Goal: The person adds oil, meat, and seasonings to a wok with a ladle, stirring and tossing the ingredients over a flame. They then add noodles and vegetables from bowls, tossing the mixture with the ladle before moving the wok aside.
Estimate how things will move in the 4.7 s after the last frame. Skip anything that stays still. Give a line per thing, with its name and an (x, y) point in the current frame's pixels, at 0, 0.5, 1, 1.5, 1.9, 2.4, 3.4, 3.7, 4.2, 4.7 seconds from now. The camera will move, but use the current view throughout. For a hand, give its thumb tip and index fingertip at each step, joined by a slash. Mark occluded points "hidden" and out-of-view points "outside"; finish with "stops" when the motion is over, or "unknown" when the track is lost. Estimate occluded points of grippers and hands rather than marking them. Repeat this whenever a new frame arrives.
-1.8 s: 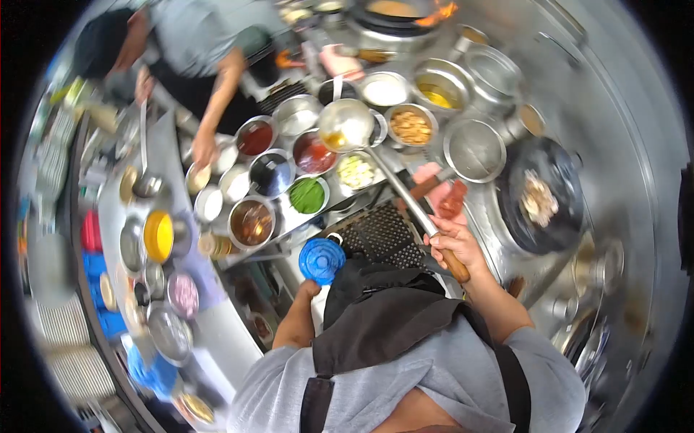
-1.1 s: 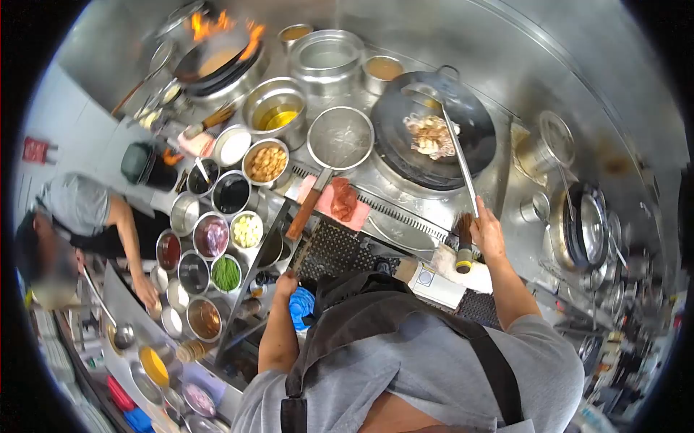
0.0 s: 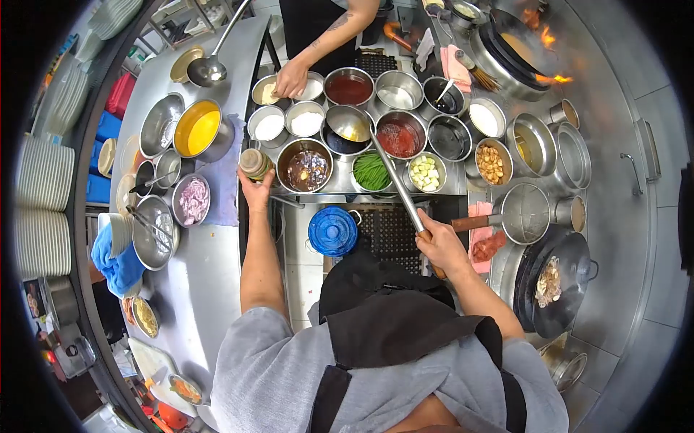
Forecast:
long steel ladle with wooden handle: (390, 171) (390, 172) (407, 181) (537, 259) (553, 333) (553, 340) (542, 342) (532, 325) (505, 311) (585, 275)
squeeze bottle of amber liquid: (256, 166) (240, 166) (285, 189) (481, 216) (543, 266) (547, 288) (271, 189) (237, 164) (254, 166) (258, 177)
left hand: (272, 170)/(246, 160) (254, 168)/(229, 159) (295, 184)/(279, 160) (495, 227)/(493, 196) (548, 280)/(553, 253) (552, 299)/(556, 278) (275, 176)/(249, 154) (252, 160)/(213, 149) (267, 161)/(241, 151) (280, 194)/(253, 189)
right hand: (421, 239)/(422, 210) (416, 240)/(418, 213) (431, 248)/(431, 221) (512, 331)/(520, 303) (523, 368)/(530, 354) (527, 374)/(532, 361) (511, 367)/(519, 358) (488, 368)/(500, 358) (466, 360)/(481, 349) (562, 302)/(568, 295)

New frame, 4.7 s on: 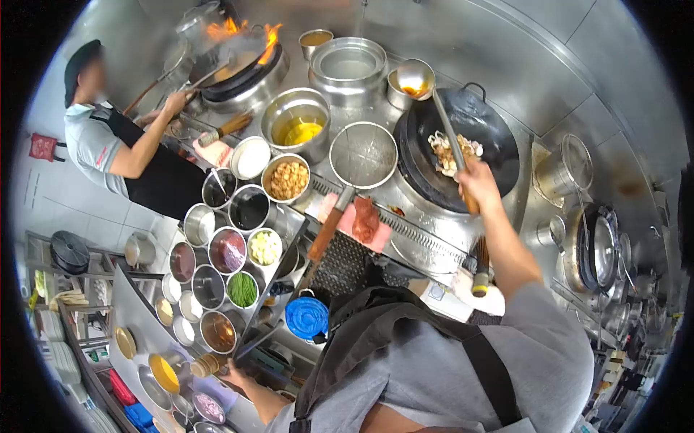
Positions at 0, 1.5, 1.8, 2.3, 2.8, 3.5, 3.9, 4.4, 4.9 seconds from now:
long steel ladle with wooden handle: (447, 128) (407, 102) (419, 103) (514, 108) (547, 210) (434, 302) (327, 291) (294, 275) (309, 291)
left hand: (229, 359)/(219, 370) (293, 356)/(290, 348) (289, 365)/(286, 359) (334, 377)/(329, 371) (309, 341)/(301, 331) (277, 416)/(266, 421) stops
right hand: (457, 177)/(458, 161) (416, 120)/(416, 119) (430, 113)/(428, 116) (512, 119)/(510, 121) (539, 240)/(543, 228) (470, 358)/(469, 346) (353, 306)/(351, 299) (309, 284)/(309, 278) (330, 303)/(330, 288)

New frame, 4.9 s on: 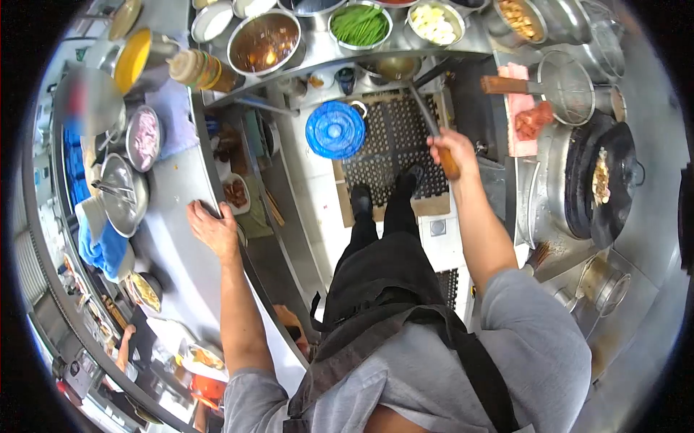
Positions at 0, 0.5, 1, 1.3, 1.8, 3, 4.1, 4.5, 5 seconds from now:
long steel ladle with wooden handle: (422, 106) (495, 256) (618, 296) (620, 270) (583, 275) (586, 248) (601, 253) (608, 242) (607, 266)
left hand: (221, 205)/(197, 201) (219, 209)/(197, 206) (275, 196)/(249, 186) (369, 179)/(359, 165) (452, 193)/(446, 185) (475, 245)/(477, 239) (432, 161)/(429, 154) (358, 177)/(352, 171) (404, 169)/(395, 164)
right hand: (435, 140)/(438, 128) (513, 323)/(506, 294) (588, 354)/(593, 326) (583, 310)/(597, 298) (550, 328)/(565, 318) (553, 302)/(567, 293) (566, 298)/(581, 289) (591, 256)/(599, 248) (572, 308)/(589, 297)

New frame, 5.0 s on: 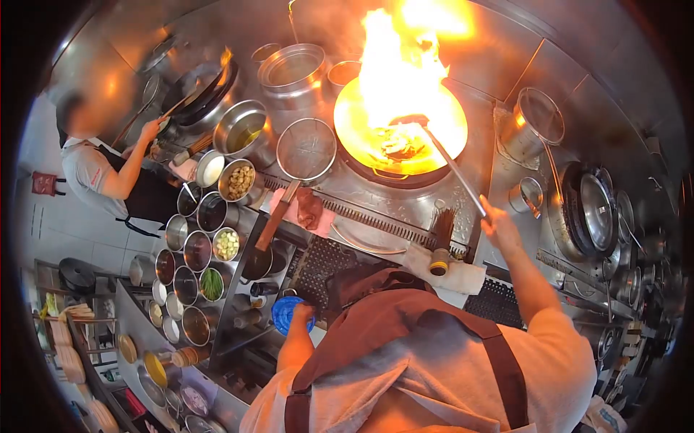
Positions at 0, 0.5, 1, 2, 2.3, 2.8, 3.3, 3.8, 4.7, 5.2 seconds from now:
long steel ladle with wooden handle: (452, 165) (452, 169) (300, 161) (212, 179) (197, 188) (194, 201) (188, 198) (177, 227) (163, 247) (160, 259)
metal sauce spoon: (188, 194) (188, 194) (188, 194) (169, 219) (155, 209) (156, 196) (170, 218) hidden hidden hidden
small metal seasoning spoon: hidden hidden hidden hidden hidden hidden (147, 310) (151, 316) (144, 325) (145, 302)
left hand: (316, 307)/(313, 308) (304, 282)/(304, 284) (179, 211)/(181, 213) (170, 214)/(174, 219) (153, 217)/(157, 217) (157, 204)/(159, 204) (170, 222)/(172, 230) (153, 323)/(156, 324) (149, 336)/(150, 334) (147, 310)/(149, 309)
right hand: (485, 223)/(481, 197) (462, 248)/(464, 230) (329, 228)/(330, 217) (235, 224)/(234, 206) (215, 220)/(215, 202) (208, 223)/(211, 214) (202, 221)/(207, 211) (195, 235)/(194, 228) (175, 251)/(178, 242) (170, 260)/(174, 252)

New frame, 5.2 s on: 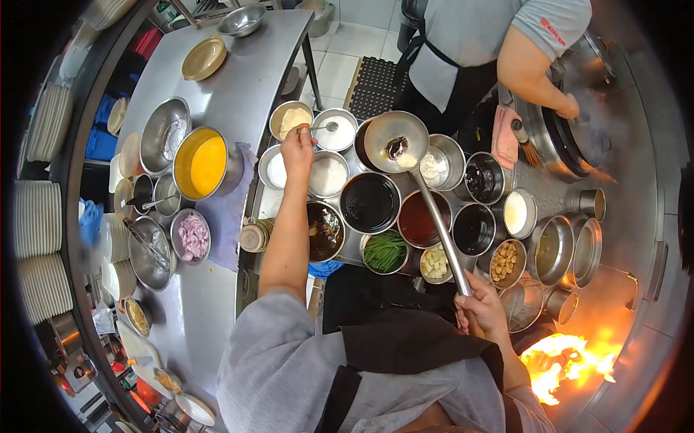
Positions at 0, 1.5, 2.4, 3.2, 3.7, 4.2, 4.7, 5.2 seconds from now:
long steel ladle with wooden handle: (436, 214) (426, 223) (427, 220) (511, 337) (508, 422) (500, 428) (504, 424) (496, 428)
small metal seasoning spoon: (321, 128) (315, 166) (316, 172) hidden hidden hidden hidden hidden
left hand: (303, 129)/(306, 128) (291, 164)/(296, 163) (287, 171)/(292, 169) (260, 160)/(245, 153) (405, 262)/(407, 244) (326, 321)/(324, 319) (340, 333)/(337, 331) (344, 329)/(345, 326)
right hand: (459, 301)/(458, 268) (455, 302)/(452, 270) (454, 300)/(453, 269) (479, 383)/(487, 357) (483, 425)/(493, 423) (487, 424)/(487, 420) stops

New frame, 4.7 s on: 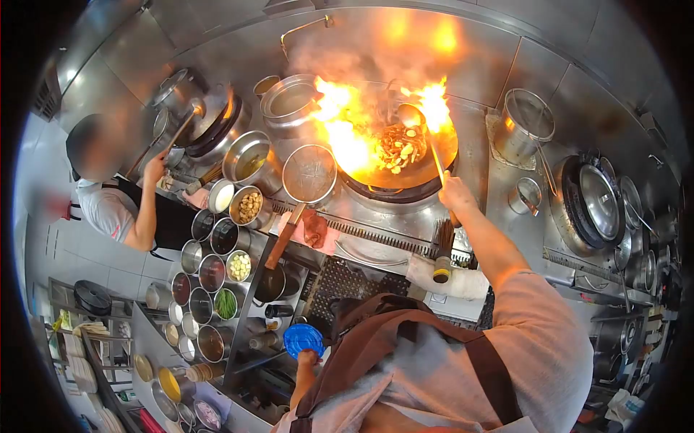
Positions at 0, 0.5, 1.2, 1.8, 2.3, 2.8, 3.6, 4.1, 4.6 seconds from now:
long steel ladle with wooden handle: (434, 154) (409, 177) (416, 192) (401, 261) (401, 261) (383, 243) (434, 154) (418, 163) (434, 164)
steel bowl of noodles: hidden hidden hidden outside outside outside (276, 343) (318, 178) (378, 125)
left hand: (313, 354)/(316, 355) (308, 349)/(308, 348) (329, 388)/(328, 384) outside outside outside (278, 368)/(276, 366) (293, 199)/(291, 199) (362, 128)/(359, 128)
right hand: (442, 190)/(446, 179) (421, 197)/(416, 193) (442, 223)/(436, 205) (341, 317)/(328, 314) (349, 306)/(336, 303) (420, 259)/(411, 252) (450, 207)/(453, 185) (426, 204)/(421, 195) (440, 212)/(435, 197)

